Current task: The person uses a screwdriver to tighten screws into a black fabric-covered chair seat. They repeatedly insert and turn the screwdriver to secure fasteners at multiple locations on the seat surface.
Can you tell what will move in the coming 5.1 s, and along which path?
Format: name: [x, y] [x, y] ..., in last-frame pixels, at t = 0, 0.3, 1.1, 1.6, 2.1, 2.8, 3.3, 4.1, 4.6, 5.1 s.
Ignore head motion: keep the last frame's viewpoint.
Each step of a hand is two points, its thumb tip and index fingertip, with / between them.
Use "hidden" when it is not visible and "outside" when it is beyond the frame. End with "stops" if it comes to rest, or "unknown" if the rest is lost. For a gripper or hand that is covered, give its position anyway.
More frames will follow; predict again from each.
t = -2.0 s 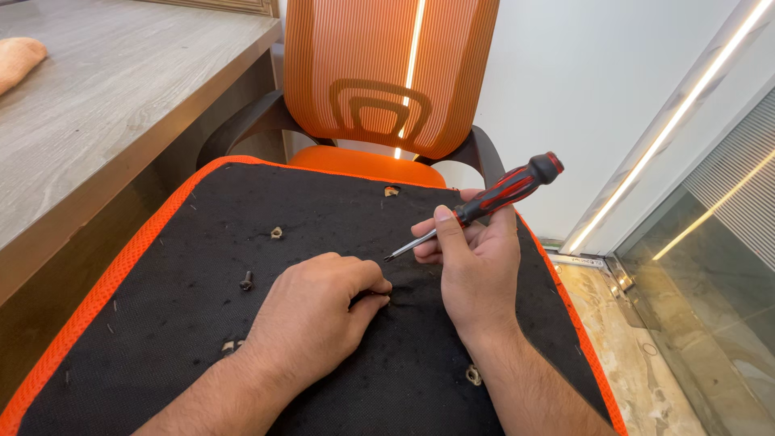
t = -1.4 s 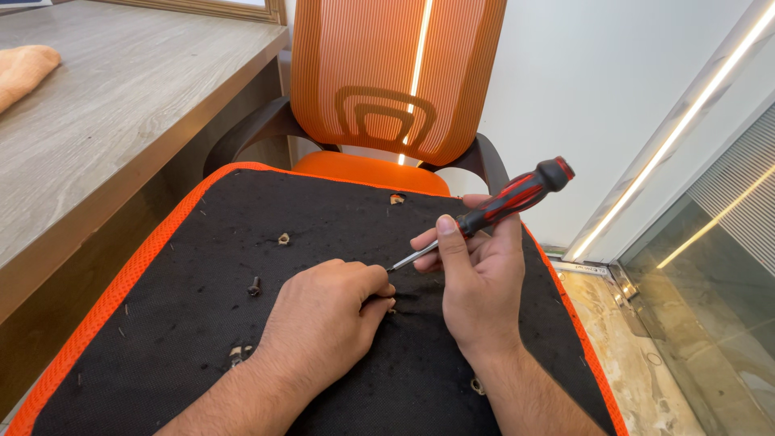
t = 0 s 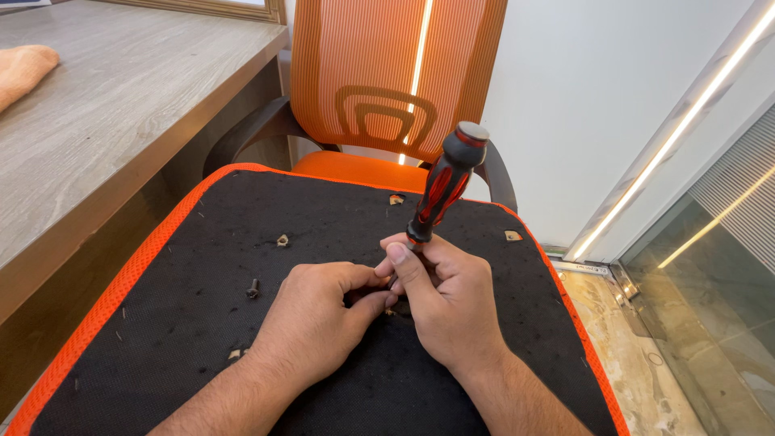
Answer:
red and black screwdriver: [436, 202] [428, 200] [414, 197] [407, 206] [412, 201] [498, 219] [459, 211] [465, 216] [456, 208] [465, 203]
left hand: [396, 295]/[389, 285] [397, 297]/[389, 284] [399, 300]/[388, 286] [402, 302]/[385, 294] [400, 305]/[382, 298] [369, 277]/[364, 267] [361, 270]/[361, 258] [358, 273]/[355, 263] [363, 268]/[345, 254] [366, 279]/[347, 264]
right hand: [395, 247]/[382, 248] [387, 249]/[390, 256] [387, 250]/[383, 254] [377, 258]/[385, 264] [383, 257]/[388, 259] [424, 229]/[426, 220] [413, 235]/[420, 222] [438, 214]/[428, 212] [425, 212]/[419, 199] [436, 206]/[427, 191]

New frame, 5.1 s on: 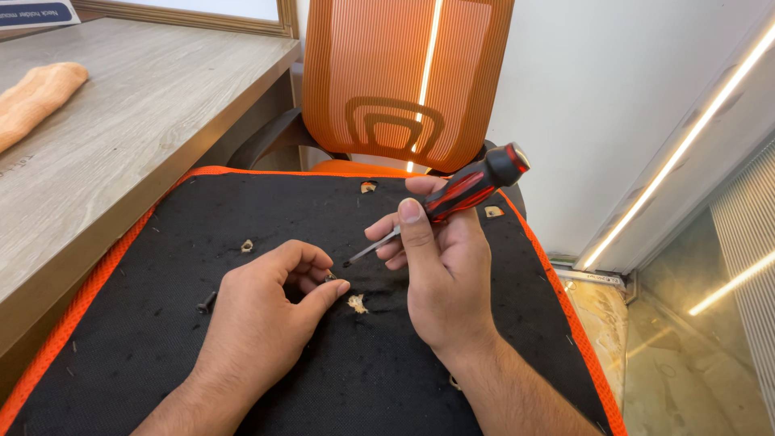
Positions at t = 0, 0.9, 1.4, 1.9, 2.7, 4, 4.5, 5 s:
red and black screwdriver: [446, 202] [438, 216] [437, 213] [416, 205] [424, 205] [427, 201] [423, 202] [420, 208]
left hand: [348, 284]/[329, 269] [352, 294]/[340, 277] [349, 290]/[338, 272] [349, 293]/[338, 274] [345, 288]/[338, 273] [345, 286]/[339, 276] [352, 295]/[345, 272] [352, 295]/[343, 262]
right hand: [413, 206]/[408, 191] [411, 217]/[401, 203] [407, 215]/[400, 203] [374, 227]/[380, 205] [394, 225]/[384, 210] [402, 216]/[390, 211] [394, 224]/[387, 212] [391, 230]/[389, 196]

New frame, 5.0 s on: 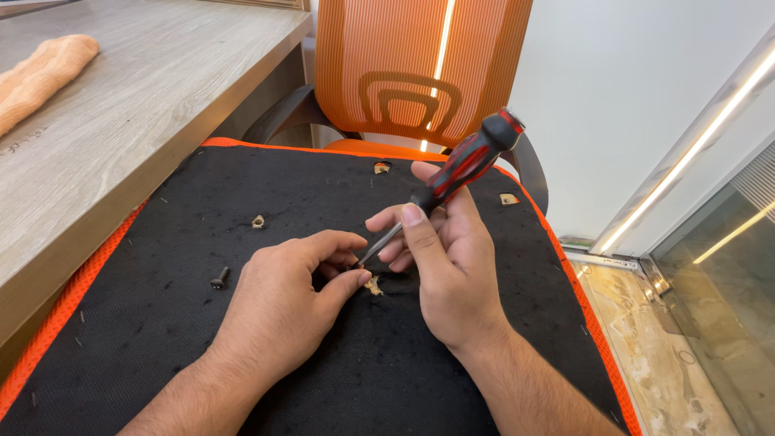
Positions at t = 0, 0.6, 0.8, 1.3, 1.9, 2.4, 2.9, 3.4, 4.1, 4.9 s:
red and black screwdriver: [444, 184] [437, 186] [438, 187] [430, 189] [447, 185] [444, 185] [439, 189] [437, 184] [417, 183] [433, 183]
left hand: [371, 273]/[362, 240] [367, 273]/[361, 245] [367, 276]/[363, 246] [364, 278]/[366, 246] [360, 270]/[366, 239] [362, 275]/[366, 242] [362, 272]/[366, 242] [363, 268]/[363, 239] [357, 273]/[360, 237] [350, 274]/[355, 236]
right hand: [414, 206]/[411, 172] [402, 209]/[405, 180] [404, 209]/[409, 183] [390, 223]/[396, 198] [408, 203]/[409, 182] [403, 208]/[412, 184] [397, 215]/[406, 181] [392, 216]/[389, 191] [374, 232]/[383, 180] [385, 228]/[371, 215]

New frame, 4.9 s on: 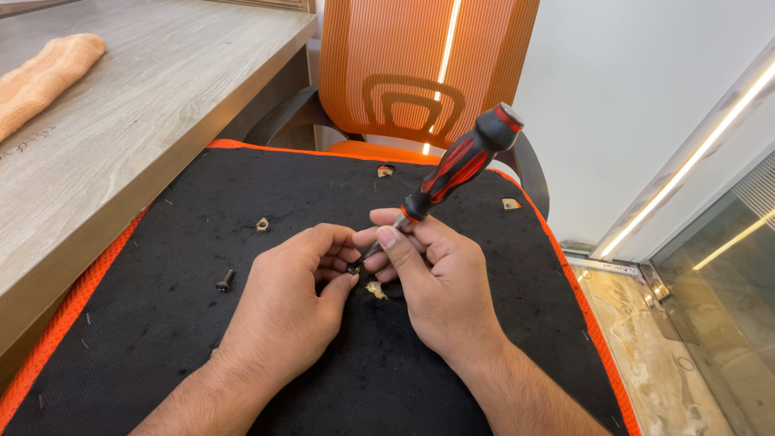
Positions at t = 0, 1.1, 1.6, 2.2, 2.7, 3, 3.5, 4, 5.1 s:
left hand: [352, 277]/[357, 240] [347, 275]/[362, 246] [349, 275]/[365, 241] [351, 274]/[362, 241] [357, 276]/[360, 245] [351, 273]/[354, 246] [351, 280]/[358, 246] [359, 280]/[363, 254] [360, 278]/[360, 254]
right hand: [387, 232]/[374, 218] [379, 229]/[376, 237] [379, 228]/[367, 235] [371, 239]/[368, 223] [374, 234]/[369, 238] [381, 228]/[367, 235] [375, 229]/[368, 234] [375, 231]/[373, 237] [394, 222]/[391, 201]

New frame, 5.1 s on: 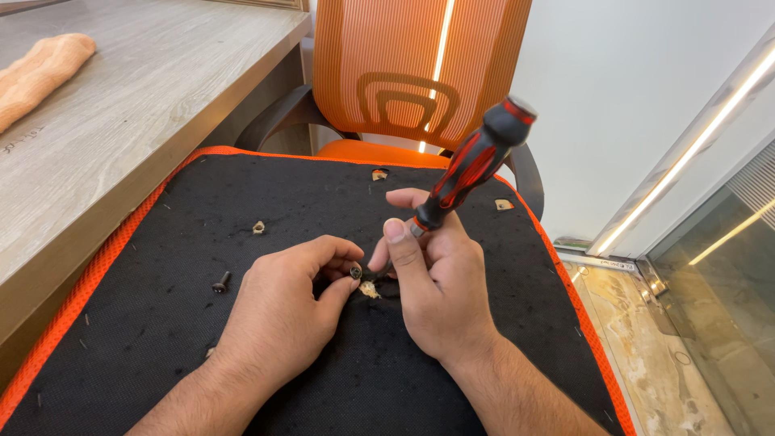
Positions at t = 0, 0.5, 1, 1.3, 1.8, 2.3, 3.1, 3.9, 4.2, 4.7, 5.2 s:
red and black screwdriver: [447, 194] [371, 220] [359, 220] [357, 218] [341, 238] [342, 235] [337, 245] [341, 236] [337, 243] [345, 234] [338, 248]
small dark screw: [355, 271] [350, 268] [353, 269] [345, 262] [343, 263] [342, 264] hidden [341, 264] [341, 264] [341, 264] hidden
left hand: [358, 279]/[358, 256] [349, 278]/[353, 251] [352, 276]/[352, 251] [345, 272]/[300, 199] [350, 269]/[286, 185] [351, 270]/[279, 180] [348, 275]/[275, 179] [347, 272]/[276, 183] [348, 272]/[275, 179] [342, 277]/[274, 187] [339, 280]/[267, 189]
right hand: [391, 223]/[388, 202] [368, 252]/[385, 217] [361, 248]/[373, 212] [359, 249]/[371, 212] [350, 270]/[355, 234] [350, 265]/[356, 233] [346, 278]/[352, 242] [354, 267]/[357, 237] [349, 272]/[350, 239] [353, 268]/[354, 223] [351, 281]/[350, 246]

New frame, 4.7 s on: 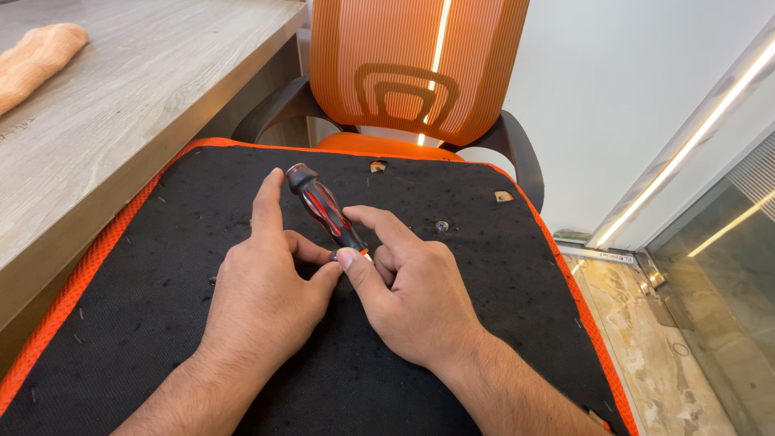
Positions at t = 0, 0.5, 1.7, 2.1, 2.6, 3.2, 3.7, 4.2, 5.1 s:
red and black screwdriver: [338, 224] [331, 239] [339, 236] [331, 239] [325, 237] [340, 221] [331, 240] [328, 235] [437, 189]
small dark screw: [334, 256] hidden [336, 259] [336, 259] [337, 258] [337, 257] hidden hidden [365, 280]
left hand: [335, 268]/[265, 177] [332, 272]/[257, 179] [339, 266]/[265, 174] [339, 270]/[267, 177] [340, 269]/[266, 169] [334, 271]/[264, 180] [342, 266]/[265, 167] [340, 265]/[265, 171] [370, 294]/[369, 274]
right hand: [346, 259]/[347, 213] [344, 272]/[344, 236] [348, 266]/[349, 230] [343, 273]/[343, 237] [340, 272]/[342, 233] [352, 253]/[354, 214] [345, 273]/[345, 233] [348, 267]/[351, 240] [409, 216]/[418, 172]

